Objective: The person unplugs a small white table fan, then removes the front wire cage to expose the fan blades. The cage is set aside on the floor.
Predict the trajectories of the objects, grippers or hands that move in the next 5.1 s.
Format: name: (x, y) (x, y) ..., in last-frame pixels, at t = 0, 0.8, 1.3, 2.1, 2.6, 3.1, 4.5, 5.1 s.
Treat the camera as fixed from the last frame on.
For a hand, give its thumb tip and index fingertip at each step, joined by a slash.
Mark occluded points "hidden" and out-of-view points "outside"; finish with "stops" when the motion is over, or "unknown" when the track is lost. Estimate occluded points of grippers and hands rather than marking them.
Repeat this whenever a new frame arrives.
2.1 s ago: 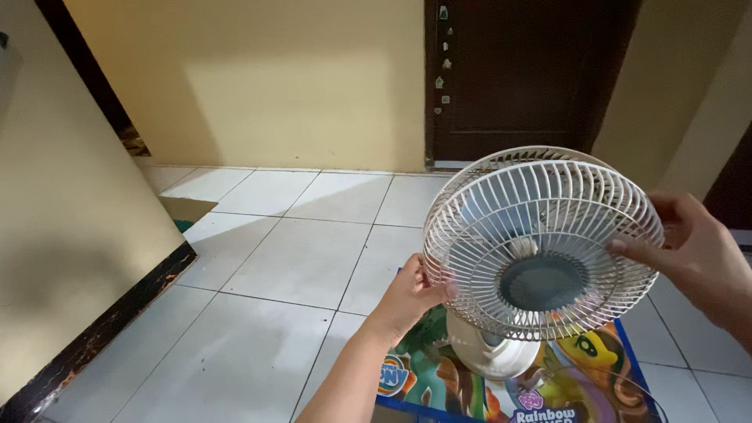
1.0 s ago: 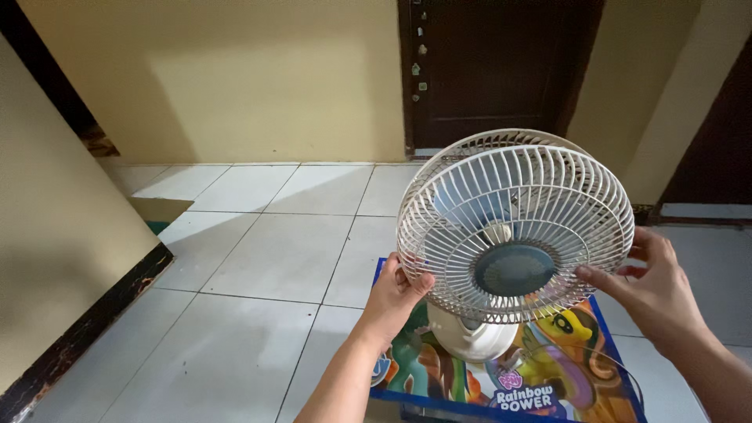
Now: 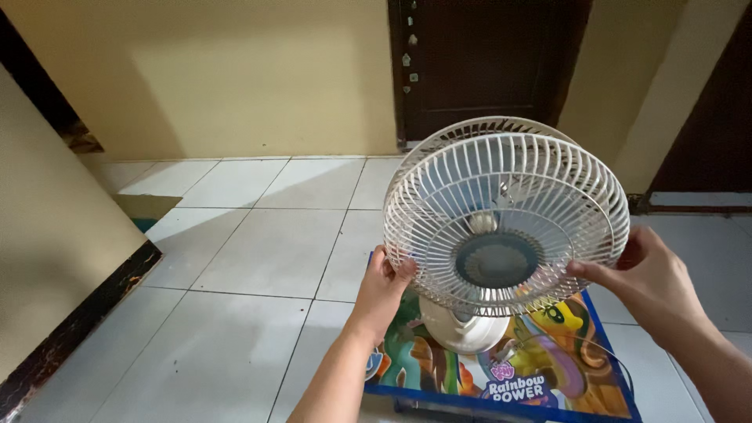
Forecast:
left hand: (413, 260)/(408, 245) (412, 252)/(410, 251) (415, 258)/(416, 251) (422, 271)/(421, 259) (440, 285)/(441, 277) (436, 280)/(432, 267) stops
right hand: (571, 273)/(611, 259) (569, 260)/(606, 263) (571, 254)/(611, 247) (548, 277)/(528, 286) (551, 287)/(524, 287) (547, 289)/(513, 303) (567, 284)/(533, 280) (573, 288)/(552, 281)

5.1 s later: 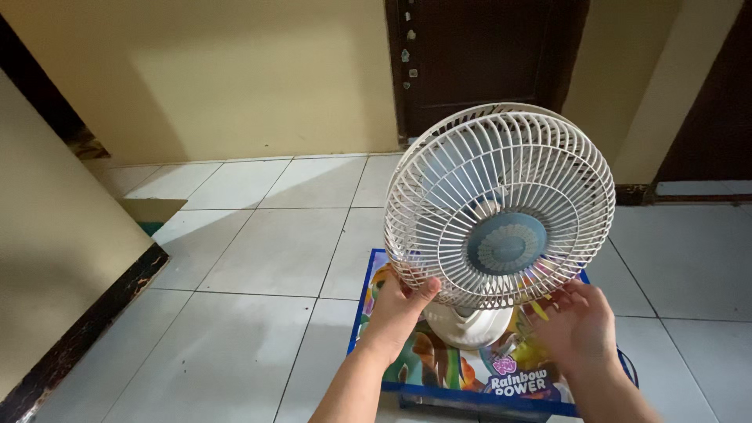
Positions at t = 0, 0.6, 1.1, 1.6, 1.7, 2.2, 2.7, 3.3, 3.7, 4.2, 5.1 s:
white wire front fan cage: (502, 213) (497, 215) (509, 226) (525, 242) (526, 244) (532, 276) (545, 314) (555, 311) (567, 349) (567, 357) (587, 373)
left hand: (435, 279)/(432, 261) (431, 280)/(434, 268) (439, 292)/(434, 266) (452, 312)/(440, 269) (451, 313)/(441, 273) (442, 330)/(440, 282) (440, 337)/(445, 303) (451, 348)/(452, 299) (461, 349)/(444, 296) (459, 344)/(449, 276) (450, 320)/(452, 280)
right hand: (577, 282)/(555, 275) (589, 267)/(551, 263) (597, 271)/(563, 251) (606, 282)/(572, 261) (606, 281)/(578, 258) (621, 300)/(586, 274) (632, 302)/(599, 280) (646, 306)/(612, 290) (649, 298)/(598, 297) (658, 328)/(625, 322) (675, 338)/(646, 324)

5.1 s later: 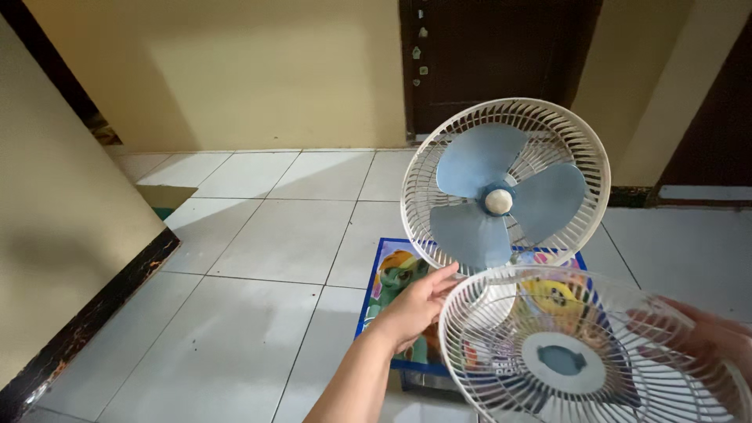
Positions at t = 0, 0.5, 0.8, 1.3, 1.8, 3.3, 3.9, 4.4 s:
white wire front fan cage: (584, 355) (608, 342) (615, 337) (620, 337) (620, 344) (562, 324) stops
white table fan with blue blades: (499, 207) (497, 206) (502, 207) (501, 203) (483, 199) stops
left hand: (455, 300)/(458, 264) (468, 275)/(477, 283) (466, 270)/(478, 270) (465, 260)/(468, 256) (452, 260)/(445, 253) (454, 261)/(439, 252) (455, 261)/(412, 245) (461, 258)/(412, 243)
right hand: (668, 321)/(641, 310) (698, 323)/(676, 309) (702, 321)/(681, 307) (697, 319)/(680, 306) (700, 321)/(686, 306) (636, 312)/(634, 312) (614, 309)/(635, 303) (641, 288)/(657, 276)

